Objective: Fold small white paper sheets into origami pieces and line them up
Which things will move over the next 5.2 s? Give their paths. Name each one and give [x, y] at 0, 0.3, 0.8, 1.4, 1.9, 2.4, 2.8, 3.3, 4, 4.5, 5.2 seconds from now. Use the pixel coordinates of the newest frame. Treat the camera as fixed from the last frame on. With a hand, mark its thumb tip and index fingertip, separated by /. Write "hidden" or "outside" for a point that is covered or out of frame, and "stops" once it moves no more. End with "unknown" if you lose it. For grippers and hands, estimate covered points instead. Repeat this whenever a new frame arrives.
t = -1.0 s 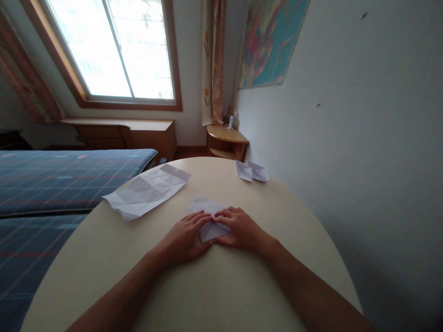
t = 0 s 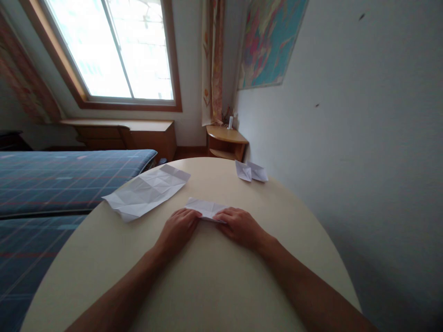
white paper sheet with triangular folds: [207, 210] [208, 211] [210, 212] [214, 230] [222, 236] [230, 236] [225, 233] [211, 222] [207, 217] [207, 217] [205, 212]
left hand: [197, 219]/[202, 219] [196, 216]/[197, 216] [195, 208]/[192, 206] [204, 228]/[207, 223] [207, 237]/[217, 221] [209, 247]/[224, 240] [211, 240]/[220, 228] [208, 235]/[207, 215] [204, 226]/[202, 219] [201, 226]/[200, 209] [203, 229]/[204, 211]
right hand: [218, 226]/[213, 222] [224, 214]/[220, 215] [230, 202]/[229, 195] [225, 213]/[221, 207] [220, 231]/[211, 221] [224, 220]/[218, 206] [223, 219]/[216, 208] [218, 228]/[211, 218] [217, 231]/[215, 230] [218, 236]/[208, 233] [218, 227]/[211, 221]

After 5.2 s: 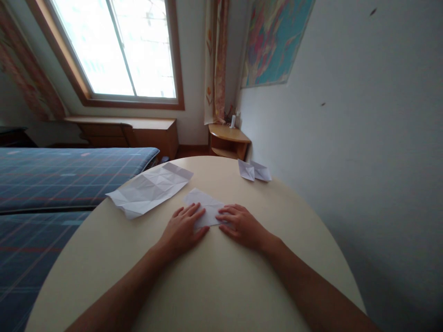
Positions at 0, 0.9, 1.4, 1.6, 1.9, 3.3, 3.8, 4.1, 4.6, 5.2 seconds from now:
white paper sheet with triangular folds: [208, 210] [208, 206] [210, 206] [209, 206] [210, 206] [209, 204] [219, 223] [220, 231] [218, 234] [217, 238]
left hand: [206, 227]/[207, 210] [204, 218]/[206, 215] [207, 227]/[215, 223] [209, 232]/[216, 226] [212, 237]/[219, 226] [213, 236]/[217, 221] [215, 252]/[221, 249] [216, 238]/[218, 237] [212, 235]/[220, 228] [216, 237]/[223, 224]
right hand: [221, 226]/[215, 219] [223, 224]/[214, 214] [221, 221]/[220, 222] [221, 222]/[219, 222] [224, 218]/[218, 215] [225, 218]/[224, 202] [223, 222]/[218, 211] [225, 220]/[223, 218] [229, 214]/[229, 200] [227, 218]/[233, 208]

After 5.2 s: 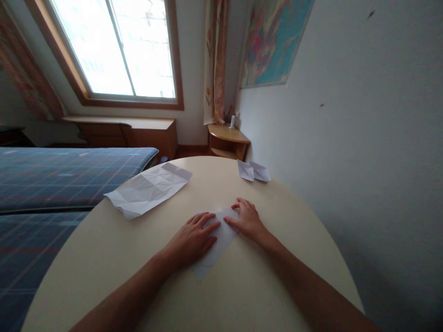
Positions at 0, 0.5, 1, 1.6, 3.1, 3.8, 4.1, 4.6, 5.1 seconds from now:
white paper sheet with triangular folds: [216, 239] [216, 237] [216, 237] [217, 235] [214, 214] [213, 208] stops
left hand: [214, 237]/[222, 224] [212, 235]/[211, 211] [212, 235]/[211, 210] [209, 231]/[208, 207] [210, 230]/[207, 220] [203, 221]/[200, 223] [202, 220]/[198, 223] [197, 214]/[198, 209] [192, 212]/[196, 205]
right hand: [226, 218]/[232, 208] [228, 216]/[233, 212] [228, 217]/[235, 214] [231, 214]/[232, 200] [224, 221]/[227, 204] [225, 220]/[226, 205] [226, 217]/[226, 206] [233, 210]/[232, 209] [237, 207]/[236, 207]

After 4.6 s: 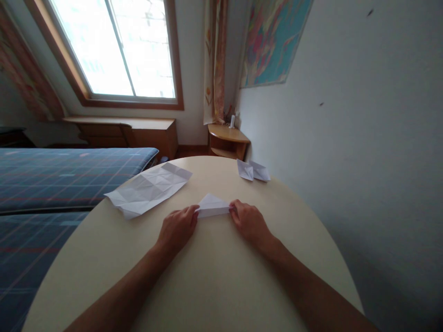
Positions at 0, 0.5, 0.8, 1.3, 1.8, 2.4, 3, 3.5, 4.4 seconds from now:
white paper sheet with triangular folds: [213, 207] [213, 208] [212, 208] [210, 207] [211, 207] [211, 217] [209, 222] [208, 220] [210, 219]
left hand: [196, 213]/[197, 209] [191, 212]/[196, 205] [190, 215]/[197, 206] [191, 218]/[203, 217] [205, 226]/[212, 215] [206, 224]/[209, 215] [212, 240]/[209, 221] [209, 239]/[211, 224] [209, 241]/[214, 227]
right hand: [232, 209]/[231, 209] [237, 206]/[235, 206] [237, 207]/[235, 204] [220, 220]/[216, 210] [216, 225]/[217, 208] [217, 240]/[211, 242] [222, 225]/[214, 219] [220, 237]/[209, 227] [217, 236]/[210, 226]

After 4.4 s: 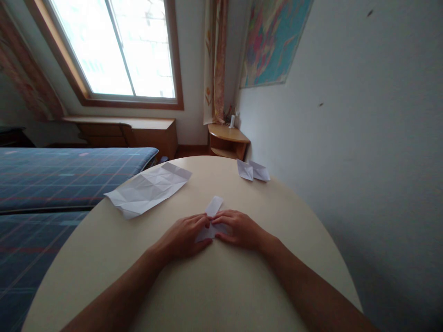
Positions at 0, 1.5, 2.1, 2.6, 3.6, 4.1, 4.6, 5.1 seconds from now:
white paper sheet with triangular folds: [210, 219] [214, 213] [213, 201] [212, 200] [213, 200] [214, 200] [211, 197] [208, 194]
left hand: [209, 241]/[214, 227] [200, 218]/[203, 217] [193, 209]/[191, 211] [193, 208]/[190, 209] [200, 216]/[196, 212] [195, 210]/[194, 213] [192, 204]/[190, 208] [187, 204]/[188, 197]
right hand: [217, 236]/[210, 226] [227, 211]/[226, 214] [231, 200]/[231, 201] [233, 197]/[237, 198] stops

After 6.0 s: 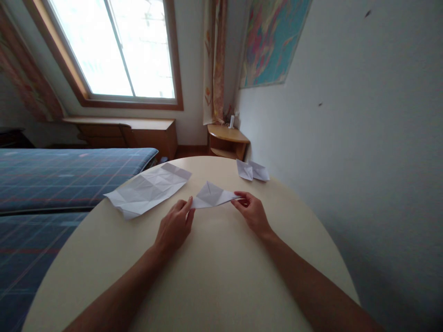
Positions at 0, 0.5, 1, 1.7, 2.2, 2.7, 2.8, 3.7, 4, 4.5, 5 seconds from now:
white paper sheet with triangular folds: [212, 196] [212, 199] [214, 203] [219, 215] [214, 211] [213, 211] [213, 211] [218, 224] [219, 226] [222, 229] [221, 229]
left hand: [193, 209]/[195, 198] [192, 208]/[195, 202] [193, 211]/[194, 209] [207, 228]/[212, 223] [204, 223]/[212, 214] [207, 229]/[216, 225] [207, 229]/[216, 227] [210, 240]/[216, 244] [210, 241]/[217, 244] [212, 244]/[219, 247] [210, 235]/[219, 233]
right hand: [231, 200]/[233, 193] [234, 195]/[234, 197] [234, 196]/[232, 196] [229, 205]/[225, 203] [220, 223]/[217, 225] [218, 228]/[213, 224] [217, 230]/[212, 221] [216, 242]/[214, 211] [217, 238]/[216, 211] [222, 219]/[219, 210] [218, 231]/[215, 209]

